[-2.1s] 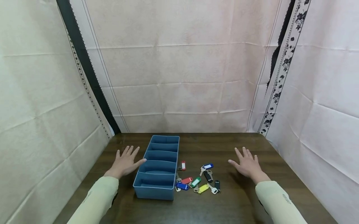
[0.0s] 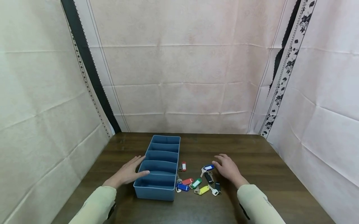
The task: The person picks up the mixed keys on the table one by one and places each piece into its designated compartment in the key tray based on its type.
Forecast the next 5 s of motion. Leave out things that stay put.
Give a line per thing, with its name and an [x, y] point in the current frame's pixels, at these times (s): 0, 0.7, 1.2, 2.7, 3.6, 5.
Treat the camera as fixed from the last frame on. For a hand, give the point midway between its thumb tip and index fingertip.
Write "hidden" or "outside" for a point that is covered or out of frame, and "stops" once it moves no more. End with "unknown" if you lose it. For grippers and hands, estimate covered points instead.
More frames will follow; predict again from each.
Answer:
key with blue tag: [208, 168] [206, 169] [205, 170] [201, 156] [180, 138] hidden
right hand: [213, 160] [204, 167] [203, 169] [201, 153] [179, 134] [195, 148]

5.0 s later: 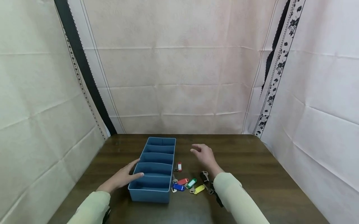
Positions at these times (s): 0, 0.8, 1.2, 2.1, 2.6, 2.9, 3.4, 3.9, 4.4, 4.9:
key with blue tag: [178, 187] [178, 187] [178, 187] [176, 185] [175, 185] [177, 181] [178, 176] [187, 170] [196, 162] [195, 151]
right hand: [190, 148] [184, 175] [176, 182] [173, 188] [172, 188] [174, 184] [179, 174] [187, 166] [196, 158] [195, 147]

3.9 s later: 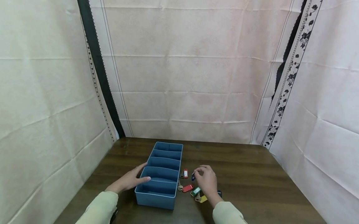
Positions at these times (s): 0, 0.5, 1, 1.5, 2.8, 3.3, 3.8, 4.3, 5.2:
key with blue tag: [194, 176] [203, 169] [203, 158] [193, 149] hidden hidden hidden hidden hidden
right hand: [194, 172] [203, 165] [203, 154] [194, 145] [182, 136] [189, 145] [190, 152] [188, 159] [184, 173]

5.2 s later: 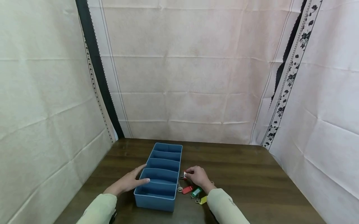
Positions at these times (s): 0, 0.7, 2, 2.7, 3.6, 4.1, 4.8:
key with red tag: [185, 175] [185, 174] [186, 157] [179, 152] hidden hidden hidden
right hand: [184, 174] [183, 178] [186, 153] [178, 147] [173, 144] [184, 145] [191, 155]

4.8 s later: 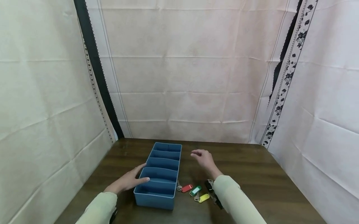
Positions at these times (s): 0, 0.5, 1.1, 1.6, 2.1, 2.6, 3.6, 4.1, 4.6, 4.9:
key with red tag: [186, 188] [186, 188] [186, 188] [184, 187] [183, 187] [182, 182] [190, 155] [184, 150] [176, 149] [173, 150]
right hand: [190, 154] [187, 169] [181, 183] [179, 189] [179, 189] [183, 181] [189, 152] [183, 146] [175, 145] [172, 145]

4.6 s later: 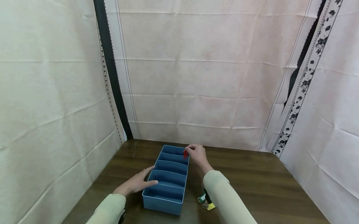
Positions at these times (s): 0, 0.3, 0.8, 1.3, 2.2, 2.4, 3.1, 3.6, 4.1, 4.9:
right hand: [185, 149] [182, 148] [187, 145] [196, 146] [217, 150] [220, 153] [223, 167] [221, 177] [219, 182] [217, 185]

